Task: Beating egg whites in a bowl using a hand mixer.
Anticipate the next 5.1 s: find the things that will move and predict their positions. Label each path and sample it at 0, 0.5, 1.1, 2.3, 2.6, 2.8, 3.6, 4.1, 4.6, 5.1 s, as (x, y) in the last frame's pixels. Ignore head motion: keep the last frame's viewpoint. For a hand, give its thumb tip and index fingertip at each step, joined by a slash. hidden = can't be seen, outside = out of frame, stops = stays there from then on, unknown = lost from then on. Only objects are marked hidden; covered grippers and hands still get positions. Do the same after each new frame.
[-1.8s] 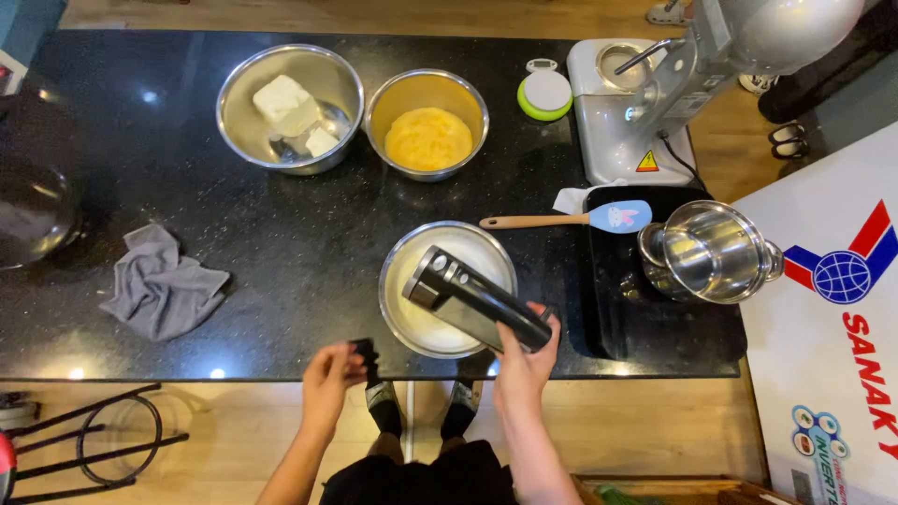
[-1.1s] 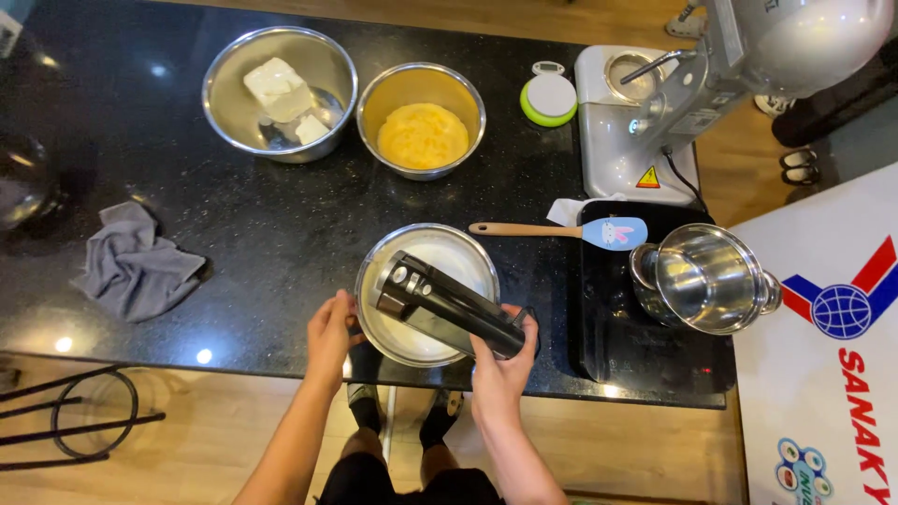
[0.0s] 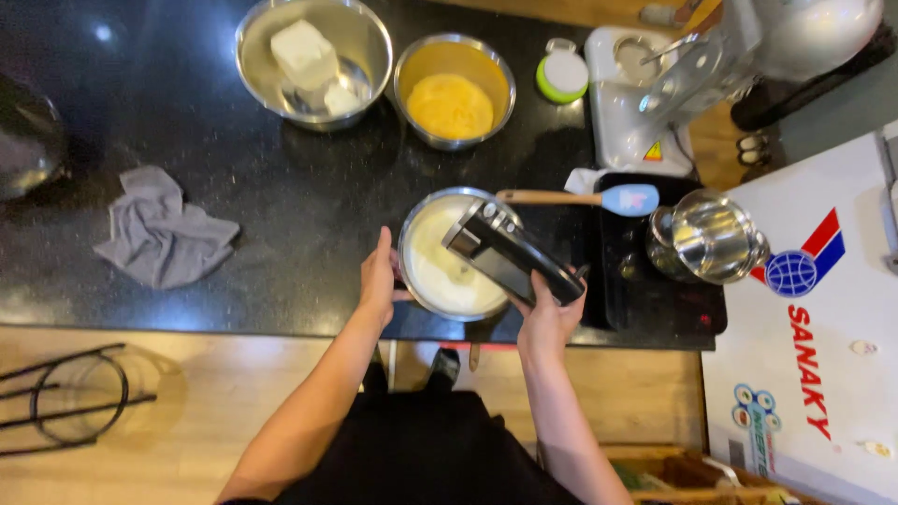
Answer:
black and silver hand mixer: (511, 254) (518, 230) (504, 224) (505, 238) (505, 247) (501, 247) (502, 243) (495, 237) (498, 234) (492, 227)
left hand: (386, 229)/(399, 260) (360, 479)/(424, 438) (341, 256)/(360, 278) (396, 248)/(425, 270) (388, 227)/(405, 250) (395, 220)/(405, 243) (406, 215)/(410, 238) (392, 202)/(409, 233) (387, 258)/(416, 281) (378, 226)/(394, 247)
right hand: (535, 266)/(564, 266) (551, 250)/(569, 240) (529, 235)/(556, 236) (528, 248)/(560, 242) (529, 255)/(559, 253) (527, 256)/(558, 254) (525, 250)/(553, 248) (522, 246)/(552, 241) (523, 242)/(550, 239) (517, 237)/(545, 234)

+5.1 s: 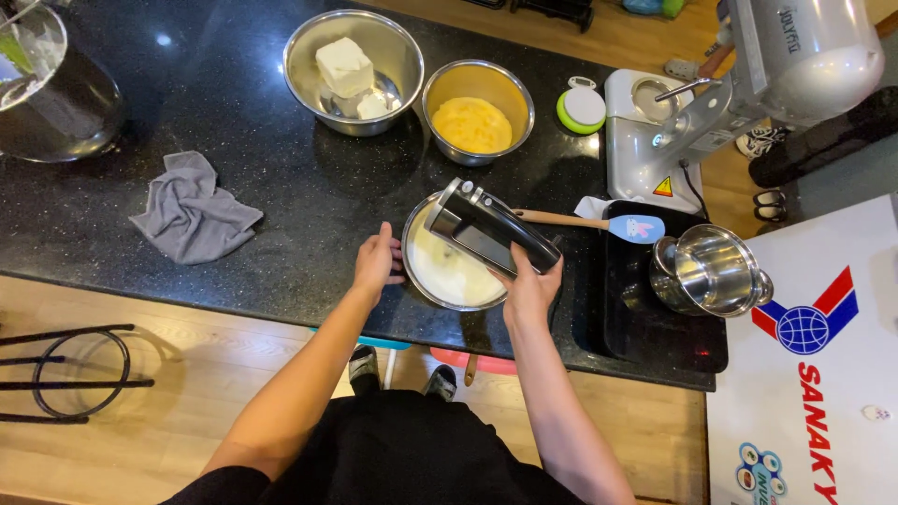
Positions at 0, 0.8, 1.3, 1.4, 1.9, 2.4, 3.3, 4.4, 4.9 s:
left hand: (386, 222)/(398, 246) (403, 210)/(408, 239) (397, 240)/(418, 272) (377, 241)/(397, 270) (394, 217)/(401, 243) (396, 223)/(406, 246) (378, 203)/(401, 244) (393, 201)/(389, 221) (399, 202)/(403, 227)

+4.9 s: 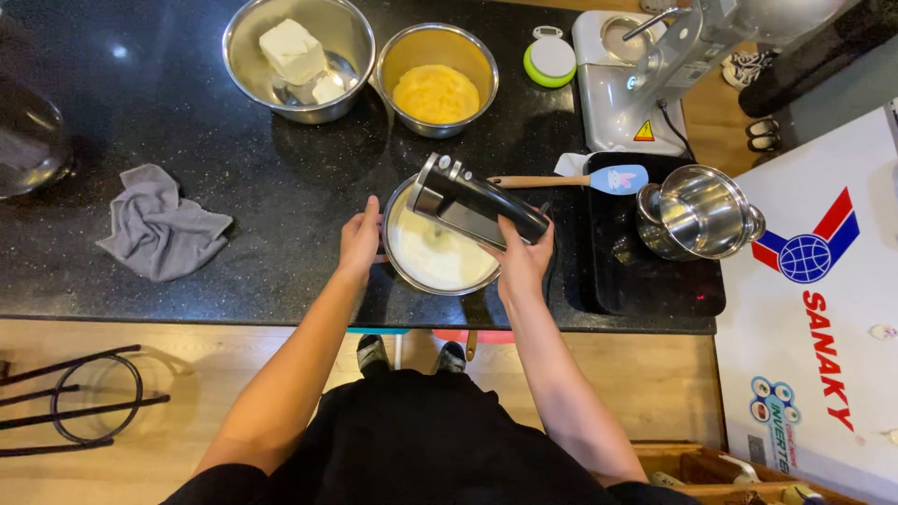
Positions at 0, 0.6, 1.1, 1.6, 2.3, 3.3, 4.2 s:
black and silver hand mixer: (476, 203) (486, 213) (477, 210) (484, 223) (473, 215) (482, 225) (476, 217)
left hand: (374, 196)/(384, 220) (371, 200)/(384, 223) (380, 200)/(389, 223) (373, 200)/(386, 231) (346, 233)/(369, 256) (357, 213)/(371, 233) (358, 211)/(372, 230)
right hand: (501, 212)/(529, 210) (513, 223)/(540, 218) (505, 220)/(532, 215) (508, 230)/(537, 222) (496, 222)/(525, 214) stops

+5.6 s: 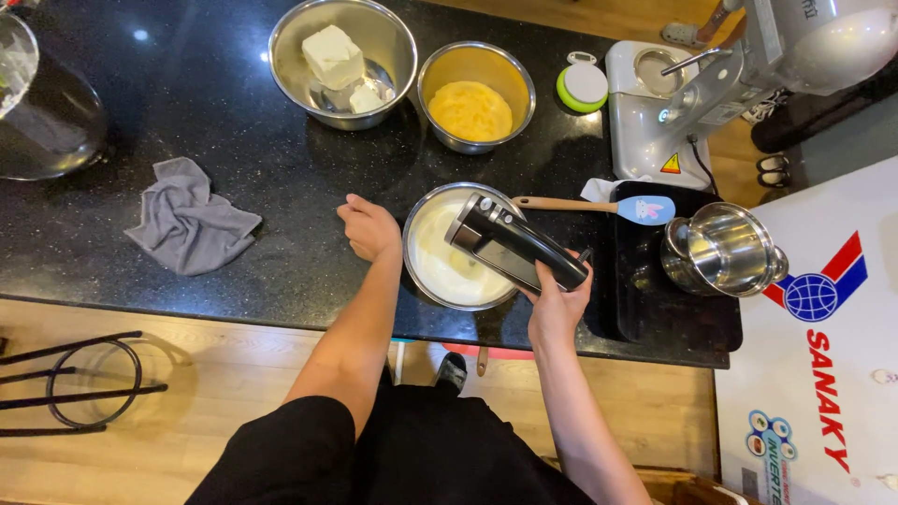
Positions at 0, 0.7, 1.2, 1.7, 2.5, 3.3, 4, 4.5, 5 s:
black and silver hand mixer: (515, 245) (492, 219) (501, 230) (480, 221) (429, 225) (431, 245) (441, 242) (445, 249) (428, 250)
steel bowl of egg whites: (466, 247) (459, 242) (469, 238) (443, 237) (407, 241) (416, 250) (416, 250) (416, 250) (423, 255)
left hand: (350, 196)/(360, 209) (372, 212)/(392, 230) (402, 189)/(412, 218) (361, 220)/(384, 252) (331, 251)/(347, 270) (415, 238)/(386, 190) (447, 226)/(416, 182) (355, 238)/(337, 243) (341, 238)/(367, 266)
right hand: (542, 254)/(567, 253) (517, 227)/(546, 221) (526, 238)/(551, 234) (503, 227)/(528, 221) (453, 224)/(478, 212) (452, 256)/(482, 244) (448, 262)/(442, 207) (447, 246)/(442, 210) (426, 241)/(431, 210)

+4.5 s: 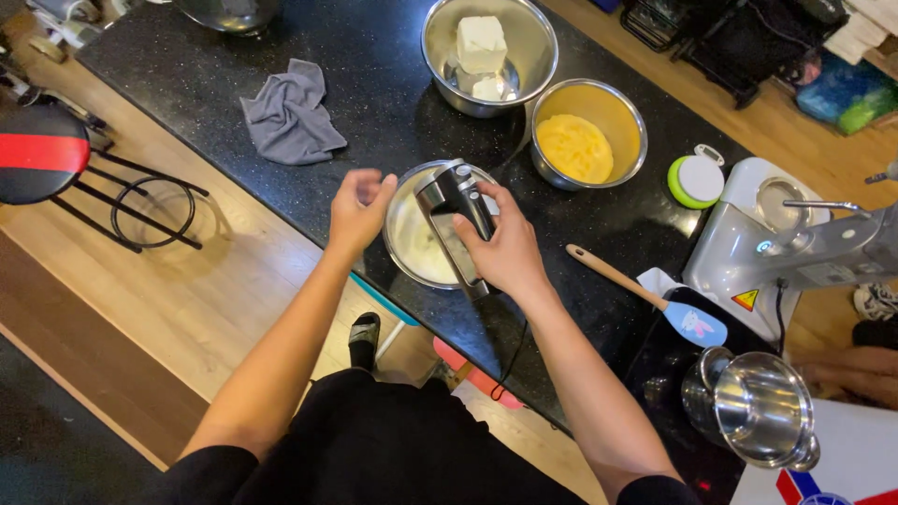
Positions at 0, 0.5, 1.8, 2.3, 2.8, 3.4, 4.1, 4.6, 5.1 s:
black and silver hand mixer: (460, 224) (446, 218) (456, 206) (465, 201) (447, 198) (454, 216) (457, 236) (462, 231) (471, 230)
steel bowl of egg whites: (446, 224) (445, 228) (441, 196) (441, 196) (436, 212) (439, 223) (452, 233) (439, 242) (448, 240)
left hand: (395, 180)/(380, 178) (385, 177)/(395, 214) (341, 146)/(351, 155) (376, 144)/(372, 151) (381, 156)/(395, 191) (386, 173)/(395, 214) (413, 175)/(412, 205) (388, 214)/(404, 251) (396, 194)/(407, 222)
right hand: (462, 221)/(478, 190) (448, 208)/(469, 185) (453, 198)/(473, 173) (459, 195)/(483, 172) (438, 189)/(461, 163) (450, 202)/(473, 182) (456, 220)/(478, 201) (457, 220)/(482, 193) (467, 216)/(490, 187)

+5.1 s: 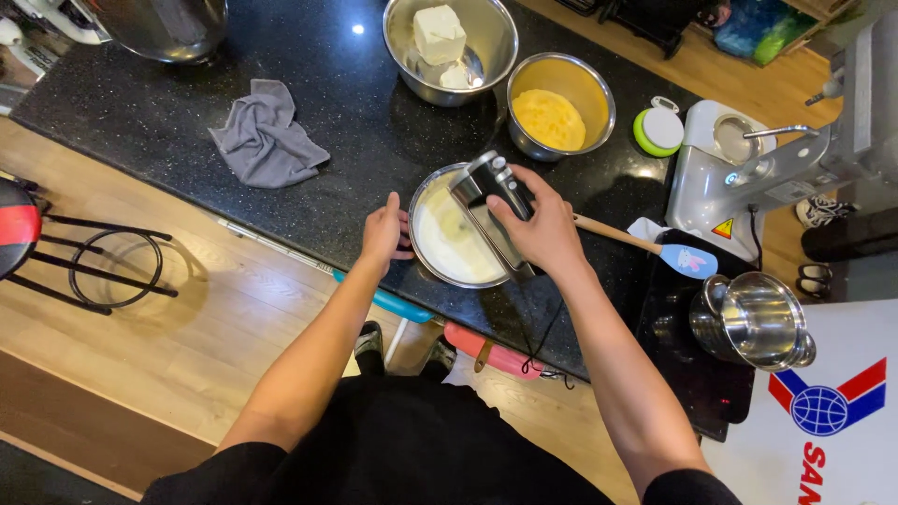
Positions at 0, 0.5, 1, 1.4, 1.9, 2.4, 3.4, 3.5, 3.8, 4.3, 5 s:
steel bowl of egg whites: (470, 226) (472, 218) (473, 222) (471, 223) (481, 221) stops
left hand: (395, 192)/(409, 219) (402, 183)/(413, 206) (412, 174)/(416, 199) (411, 174)/(412, 207) (403, 190)/(414, 218) (414, 174)/(422, 200) (410, 209)/(428, 241) (403, 204)/(422, 234) (406, 181)/(421, 210) (421, 176)/(429, 201) (443, 167)/(439, 199)
right hand: (492, 198)/(506, 166) (493, 195)/(507, 162) (490, 200)/(504, 167) (492, 201)/(505, 170) (499, 186)/(512, 154) (501, 194)/(513, 160) (495, 195)/(507, 158) (501, 192)/(513, 158) (502, 198)/(515, 163) (504, 205)/(520, 167) (508, 211)/(522, 175)

